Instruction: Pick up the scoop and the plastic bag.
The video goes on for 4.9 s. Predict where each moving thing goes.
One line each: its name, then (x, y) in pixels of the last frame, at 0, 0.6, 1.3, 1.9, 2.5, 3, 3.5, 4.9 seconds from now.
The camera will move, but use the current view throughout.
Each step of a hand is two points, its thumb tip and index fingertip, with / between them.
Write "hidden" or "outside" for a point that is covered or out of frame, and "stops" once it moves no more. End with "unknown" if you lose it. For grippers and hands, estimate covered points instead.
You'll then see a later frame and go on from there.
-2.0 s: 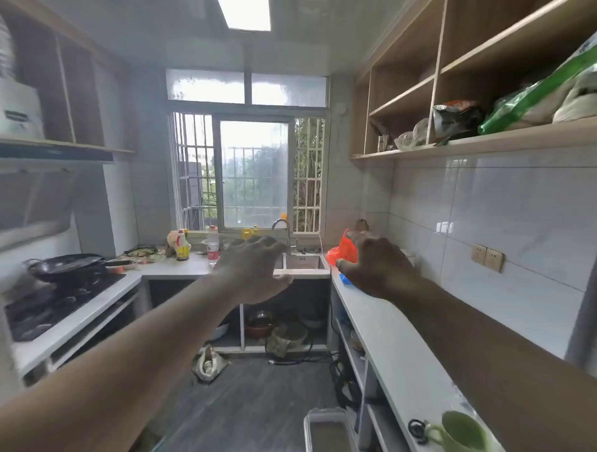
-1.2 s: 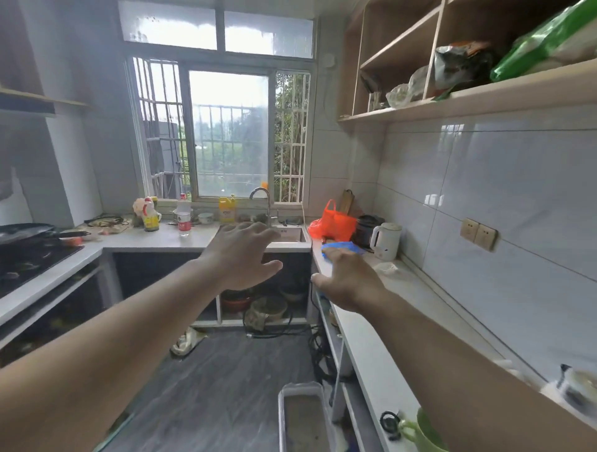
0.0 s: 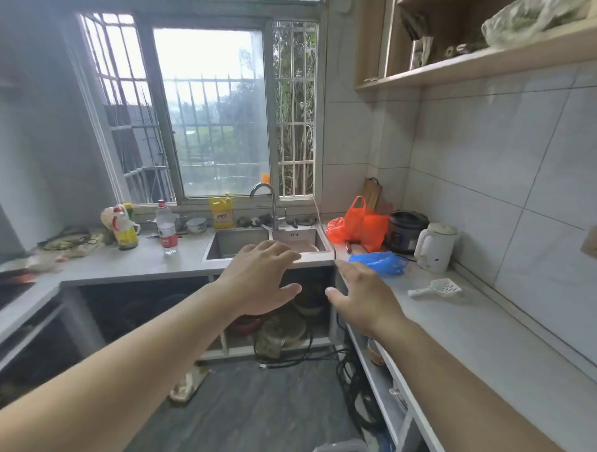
white slotted litter scoop: (438, 288) (438, 288) (438, 288) (438, 288) (438, 288) (438, 288) (435, 290) (396, 239)
left hand: (304, 280)/(303, 249) (231, 260)/(236, 240) (292, 249)/(301, 236) (316, 245)/(326, 238) (341, 244)/(353, 239) (381, 253)/(392, 250) (385, 261)/(396, 261) (385, 230)/(387, 231)
right hand: (328, 288)/(336, 266) (256, 265)/(268, 249) (300, 256)/(315, 247) (338, 258)/(353, 259) (362, 258)/(377, 262) (402, 267)/(404, 274) (408, 278)/(412, 285) (378, 243)/(384, 245)

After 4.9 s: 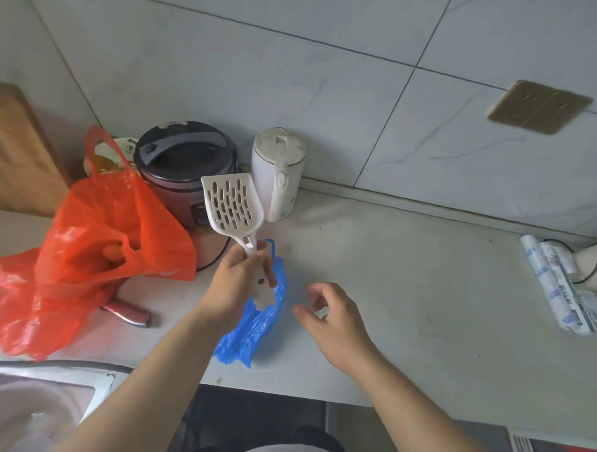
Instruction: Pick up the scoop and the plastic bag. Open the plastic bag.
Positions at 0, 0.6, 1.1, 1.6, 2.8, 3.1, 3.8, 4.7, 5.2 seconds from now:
white slotted litter scoop: (241, 226) (183, 280) (161, 359) outside outside outside outside outside hidden
blue plastic bag: (254, 322) (249, 309) (240, 319) (255, 409) outside outside outside outside outside
left hand: (263, 256)/(267, 252) (201, 316)/(204, 319) (190, 393)/(191, 418) outside outside outside outside outside unknown
right hand: (297, 307)/(305, 294) (270, 289)/(292, 257) (265, 314)/(276, 313) outside outside outside outside outside outside

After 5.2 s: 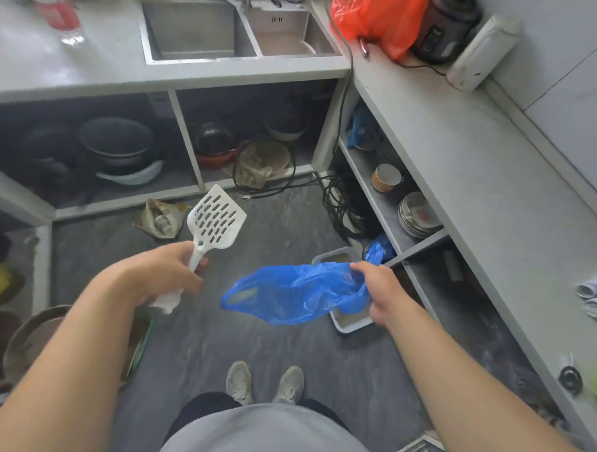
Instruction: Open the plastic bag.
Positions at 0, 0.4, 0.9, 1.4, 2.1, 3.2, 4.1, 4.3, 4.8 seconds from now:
white slotted litter scoop: (207, 235) (320, 221) (274, 219) (249, 209) (305, 215) (317, 230) (303, 283) stops
blue plastic bag: (300, 292) (292, 307) (271, 325) (249, 329) (303, 316) (331, 313) (311, 324) (306, 318) (310, 310)
left hand: (199, 291)/(211, 266) (320, 275)/(316, 261) (295, 257)/(283, 256) (268, 258)/(262, 247) (320, 256)/(311, 252) (333, 266)/(325, 256) (307, 316)/(298, 300) (302, 307)/(296, 292) (297, 305)/(295, 295)
right hand: (350, 269)/(344, 270) (330, 270)/(310, 259) (354, 271)/(365, 269) (302, 257)/(303, 259) (382, 281)/(370, 257) (356, 279)/(355, 286) (345, 322)/(341, 323) (339, 318)/(335, 320) (335, 309)/(333, 312)

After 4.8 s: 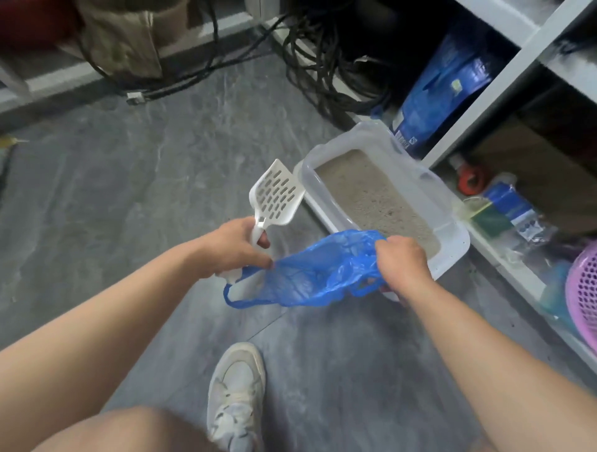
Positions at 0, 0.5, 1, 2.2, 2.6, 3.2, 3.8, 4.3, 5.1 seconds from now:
white slotted litter scoop: (271, 207) (263, 234) (263, 218) (255, 233) (262, 233) (262, 241) (254, 234) (256, 220) (322, 234)
blue plastic bag: (315, 272) (323, 298) (322, 297) (321, 289) (325, 296) (333, 293) (310, 299) (301, 295) (318, 304)
left hand: (275, 269)/(265, 244) (272, 280)/(266, 263) (273, 256)/(259, 258) (269, 277)/(262, 256) (269, 287)/(265, 269) (288, 292)/(266, 274) (270, 260)/(268, 262) (265, 263)/(258, 256) (307, 297)/(308, 263)
right hand: (381, 249)/(376, 259) (383, 297)/(376, 292) (372, 292)/(370, 293) (380, 314)/(365, 293) (373, 302)/(364, 296) (383, 276)/(371, 277) (349, 319)/(351, 316) (336, 270)/(345, 259) (298, 248)/(296, 248)

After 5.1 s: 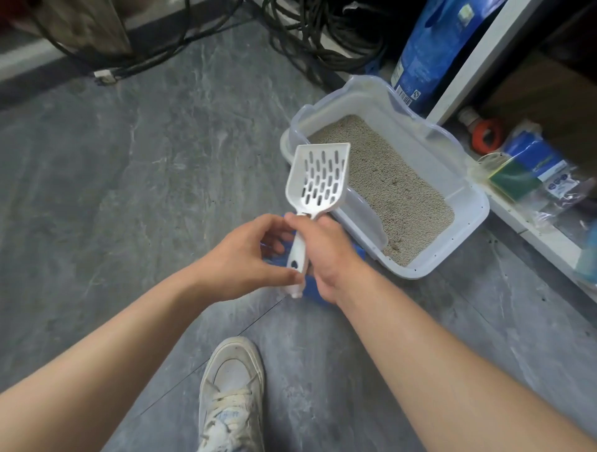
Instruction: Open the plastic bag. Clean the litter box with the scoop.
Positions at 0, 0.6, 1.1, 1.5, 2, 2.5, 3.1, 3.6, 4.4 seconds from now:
white slotted litter scoop: (312, 199) (318, 199) (345, 202) (323, 204) (349, 242) (407, 214) (328, 255) (335, 260) (394, 223)
blue plastic bag: (312, 284) (293, 260) (295, 258) (297, 280) (300, 271) (327, 260) (300, 247) (304, 256) (315, 255)
left hand: (299, 276)/(297, 235) (287, 254)/(292, 217) (243, 252)/(272, 223) (276, 260)/(289, 247) (274, 256)/(276, 215) (289, 237)/(282, 224) (265, 248)/(272, 211) (279, 213)/(285, 207) (287, 213)/(287, 210)
right hand: (285, 218)/(283, 219) (306, 210)/(284, 219) (326, 223)/(326, 216) (313, 232)/(311, 219) (340, 267)/(339, 260) (399, 250)/(401, 250) (334, 271)/(334, 278) (341, 267)/(340, 274) (414, 246)/(407, 246)

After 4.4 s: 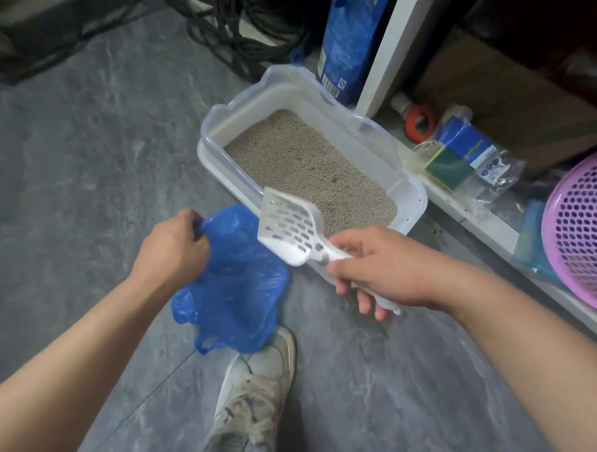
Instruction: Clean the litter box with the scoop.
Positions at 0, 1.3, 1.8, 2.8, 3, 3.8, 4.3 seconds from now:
white slotted litter scoop: (308, 240) (323, 209) (360, 232) (313, 243) (307, 238) (264, 194) (255, 179)
blue plastic bag: (233, 281) (243, 292) stops
white plastic litter box: (312, 171) (298, 180) stops
left hand: (200, 235)/(203, 230) (252, 189)/(214, 170) (221, 252)/(213, 212) (254, 206)/(241, 208) (254, 206)/(246, 212) (253, 208)/(261, 205) (254, 206)/(261, 210)
right hand: (331, 265)/(324, 266) (326, 236)/(325, 235) (385, 247)/(378, 250) (330, 249)/(329, 255) (323, 246)/(322, 253) (274, 203)/(272, 212) (266, 186)/(260, 187)

